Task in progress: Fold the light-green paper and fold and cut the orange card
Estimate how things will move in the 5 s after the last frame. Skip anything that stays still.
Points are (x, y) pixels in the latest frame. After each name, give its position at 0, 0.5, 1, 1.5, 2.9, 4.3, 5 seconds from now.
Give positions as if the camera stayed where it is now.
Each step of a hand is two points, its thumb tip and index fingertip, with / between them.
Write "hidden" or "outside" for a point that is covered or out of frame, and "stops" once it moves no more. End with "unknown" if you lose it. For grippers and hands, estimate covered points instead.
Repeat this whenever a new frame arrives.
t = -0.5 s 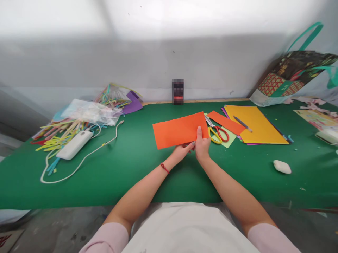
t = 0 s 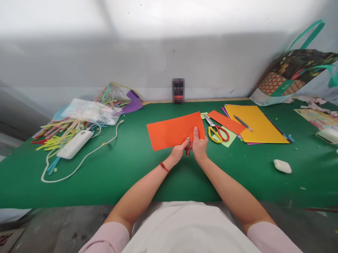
large orange card: (176, 131) (184, 126) (189, 124) (194, 122) (180, 123) (190, 118) (175, 123)
left hand: (190, 137)/(188, 150) (180, 129)/(187, 143) (173, 126)/(182, 144) (180, 129)/(181, 130) (181, 133)/(179, 132) (175, 129)/(176, 132) (177, 131)/(177, 131)
right hand: (196, 127)/(191, 135) (201, 123)/(196, 130) (206, 122)/(200, 126) (212, 120)/(206, 124) (188, 133)/(189, 122) (206, 121)/(206, 122) (192, 133)/(187, 126)

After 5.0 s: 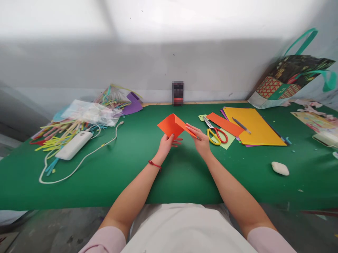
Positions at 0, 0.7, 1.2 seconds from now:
large orange card: (174, 125) (171, 126) (183, 127)
left hand: (176, 132)/(176, 133) (174, 131)/(173, 131) (171, 131)/(170, 126)

